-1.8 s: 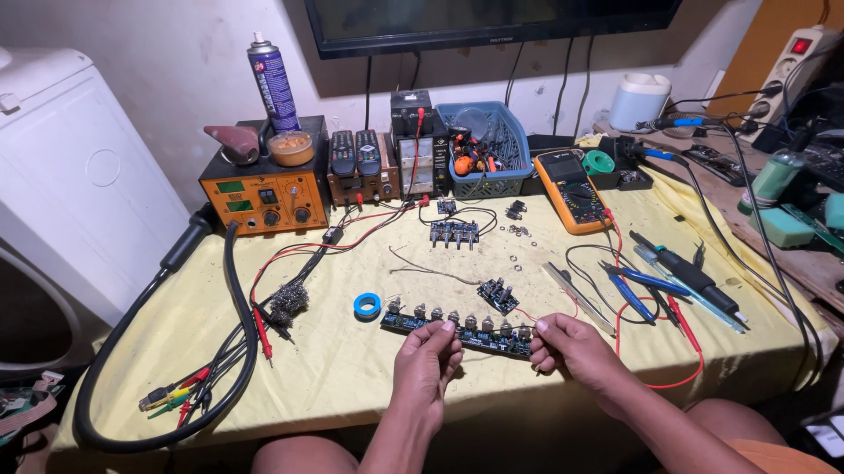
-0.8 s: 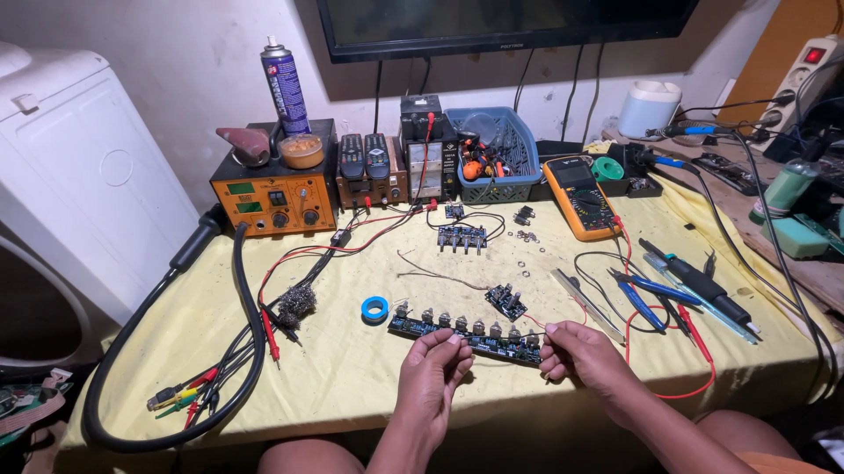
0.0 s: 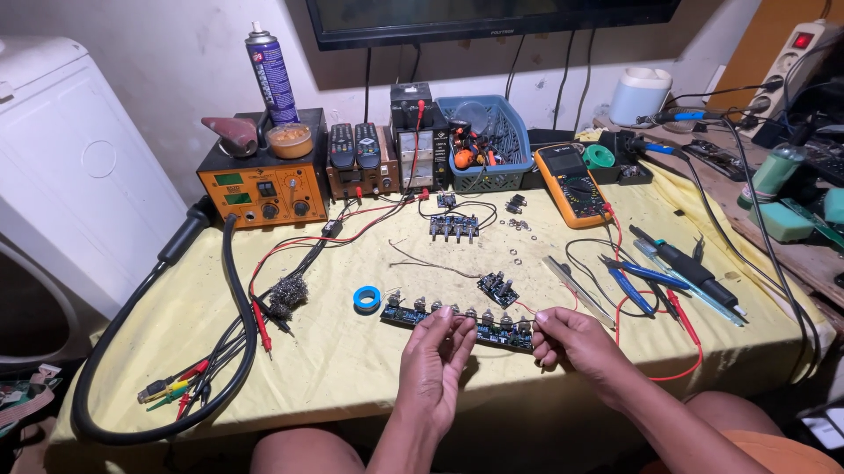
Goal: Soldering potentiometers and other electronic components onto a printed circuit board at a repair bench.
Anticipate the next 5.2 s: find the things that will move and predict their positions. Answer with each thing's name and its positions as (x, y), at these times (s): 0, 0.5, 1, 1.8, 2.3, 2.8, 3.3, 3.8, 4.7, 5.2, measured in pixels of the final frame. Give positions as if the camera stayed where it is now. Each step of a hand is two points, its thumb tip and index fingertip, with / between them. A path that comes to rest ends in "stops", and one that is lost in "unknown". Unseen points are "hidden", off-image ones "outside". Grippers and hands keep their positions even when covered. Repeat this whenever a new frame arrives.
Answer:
short thin black wire: (493, 323) (493, 318) (453, 345) (433, 370) (425, 364) (427, 378) (435, 372) (444, 365) (459, 359) (442, 377)
left hand: (451, 312)/(448, 309) (463, 304)/(465, 305) (434, 307)/(436, 308) (422, 318)/(431, 319) (414, 317)/(430, 328) (424, 324)/(435, 329) (440, 327)/(439, 332) (455, 320)/(459, 330) (469, 330)/(473, 346) (457, 327)/(462, 336)
right hand: (536, 315)/(533, 331) (533, 318)/(532, 332) (537, 314)/(535, 329) (535, 316)/(531, 330) (536, 315)/(531, 331) (537, 316)/(533, 334) (537, 316)/(533, 333) (537, 316)/(533, 330) (480, 325)/(485, 344) (558, 313)/(550, 313)

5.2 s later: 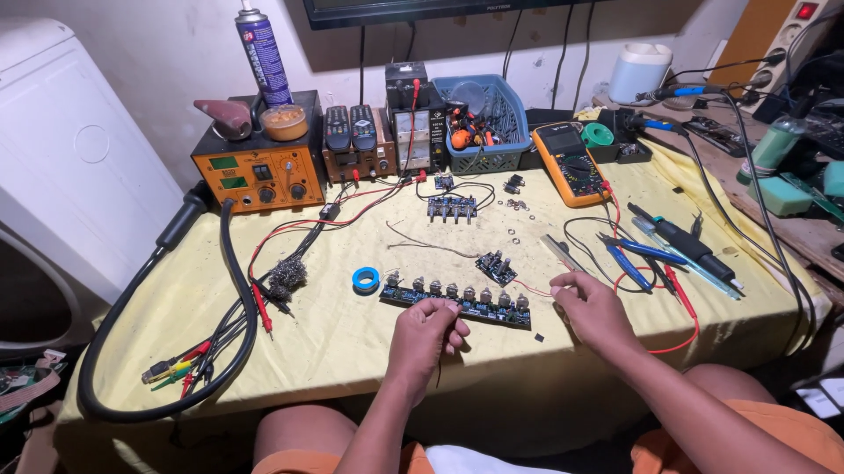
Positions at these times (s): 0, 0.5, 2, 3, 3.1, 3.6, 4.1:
short thin black wire: (442, 353) (437, 348) hidden (451, 348) (455, 348) (463, 335) (474, 329)
left hand: (456, 305)/(461, 313) (431, 302)/(446, 308) (447, 307)/(449, 310) (423, 292)/(426, 293) (422, 290)/(425, 291) (420, 292)/(423, 288) (431, 293)/(435, 289)
right hand: (556, 289)/(548, 290) (552, 297)/(544, 299) (550, 297)/(542, 300) (513, 323)/(507, 330) (488, 351)/(484, 362) (493, 355)/(500, 373) (513, 349)/(518, 370)

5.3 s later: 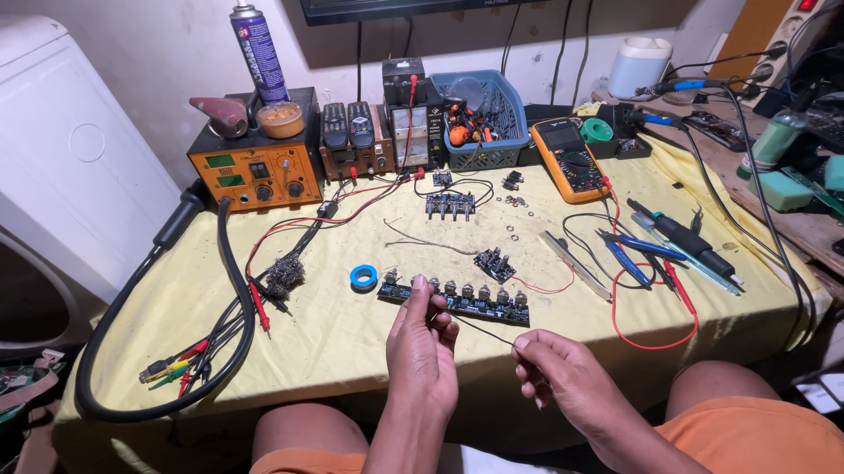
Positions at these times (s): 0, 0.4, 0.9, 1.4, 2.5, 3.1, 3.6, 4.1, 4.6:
small blue circuit board with attached wires: (494, 266) (494, 266) (494, 266) (494, 266) (505, 246) (513, 253) stops
short thin black wire: (475, 327) (476, 326) (487, 320) (493, 322) (454, 333) (444, 336) stops
left hand: (420, 279)/(429, 285) (422, 276)/(429, 282) (430, 283)/(432, 283) (454, 290)/(456, 282) (426, 309)/(434, 307) (425, 295)/(435, 302) (431, 299)/(439, 308) stops
right hand: (519, 342)/(517, 363) (520, 342)/(520, 364) (525, 337)/(522, 362) (521, 328)/(512, 355) (543, 262)/(542, 264) (546, 274)/(541, 273) (533, 250)/(529, 260) (544, 251)/(534, 265) (542, 271)/(538, 276)

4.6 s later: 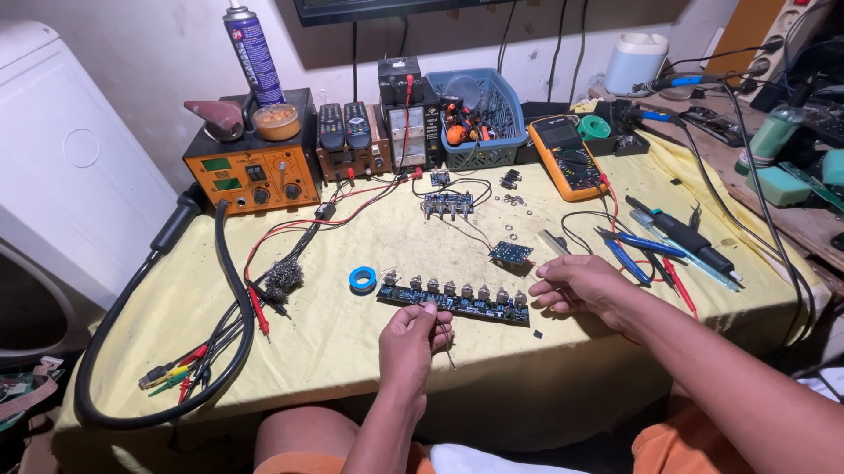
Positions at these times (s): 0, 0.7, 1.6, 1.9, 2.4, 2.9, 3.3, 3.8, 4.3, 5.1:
short thin black wire: (444, 342) (446, 344) (480, 334) (494, 334) (496, 333) (495, 334) (494, 334) (464, 281) (455, 265) (442, 264)
left hand: (431, 304)/(439, 309) (432, 303)/(439, 313) (459, 295)/(465, 304) (478, 303)/(484, 315) (481, 307)/(488, 319) (481, 308)/(487, 316) (480, 308)/(487, 313) (446, 273)/(445, 273) (436, 265)/(435, 267) (473, 291)/(471, 282)
right hand: (541, 271)/(537, 276) (532, 277)/(532, 278) (536, 293)/(532, 316) (549, 333)/(546, 343) (590, 317)/(596, 318) (581, 301)/(571, 301) (574, 304)/(567, 302) (579, 296)/(591, 276) (574, 296)/(583, 275) (518, 272)/(529, 246)

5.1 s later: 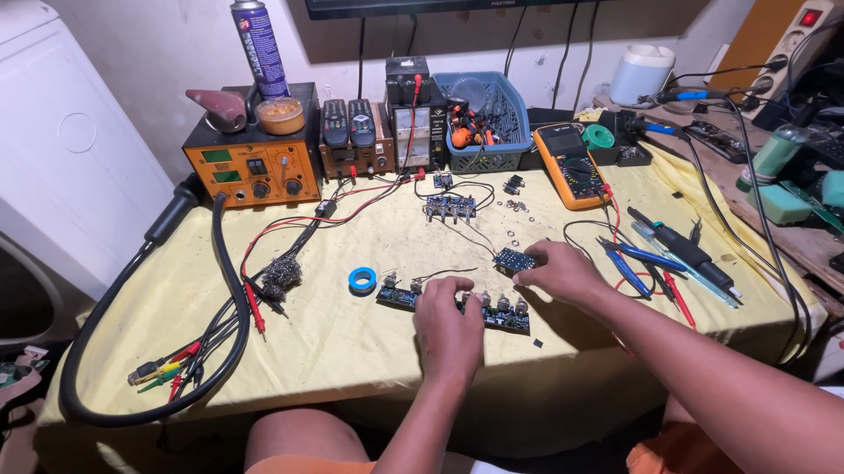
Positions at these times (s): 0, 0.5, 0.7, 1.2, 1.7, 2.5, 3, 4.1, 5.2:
small blue circuit board with attached wires: (514, 262) (505, 274) (503, 270) (501, 248) (494, 259) stops
left hand: (474, 298)/(472, 288) (514, 303)/(512, 292) (508, 298)/(506, 285) (508, 282)/(505, 284) (497, 286)/(499, 293) (482, 285)/(476, 289) (478, 284)/(476, 289) (475, 282)/(477, 289) (473, 286)/(477, 278)
right hand: (518, 279)/(529, 253) (516, 288)/(530, 275) (513, 281)/(520, 274) (514, 257)/(513, 260) (503, 269)/(506, 270) (500, 274)/(502, 276) (502, 271)/(504, 277) (503, 273)/(500, 277) (522, 289)/(513, 284)

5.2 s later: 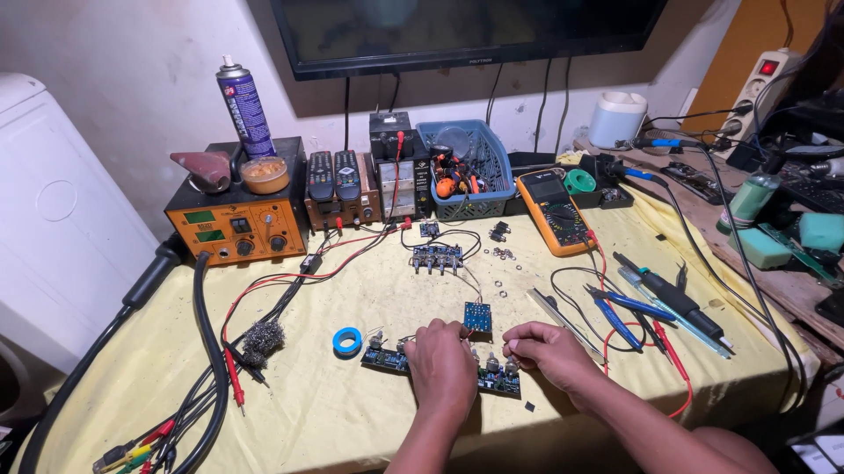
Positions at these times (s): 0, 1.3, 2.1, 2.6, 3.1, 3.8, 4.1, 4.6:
small blue circuit board with attached wires: (477, 317) (505, 286) (498, 267) (472, 279) (470, 269) stops
left hand: (461, 343)/(465, 333) (445, 301)/(445, 269) (421, 312)/(424, 310) (417, 319)/(420, 326) (439, 310)/(438, 315) (449, 318)/(451, 322) (462, 329)/(458, 333) (462, 329)/(457, 330)
right hand: (512, 345)/(502, 340) (526, 283)/(520, 287) (513, 251)/(509, 256) (482, 259)/(475, 255) (436, 317)/(434, 316) (458, 348)/(454, 335) (462, 340)/(460, 328) (468, 323)/(471, 335)

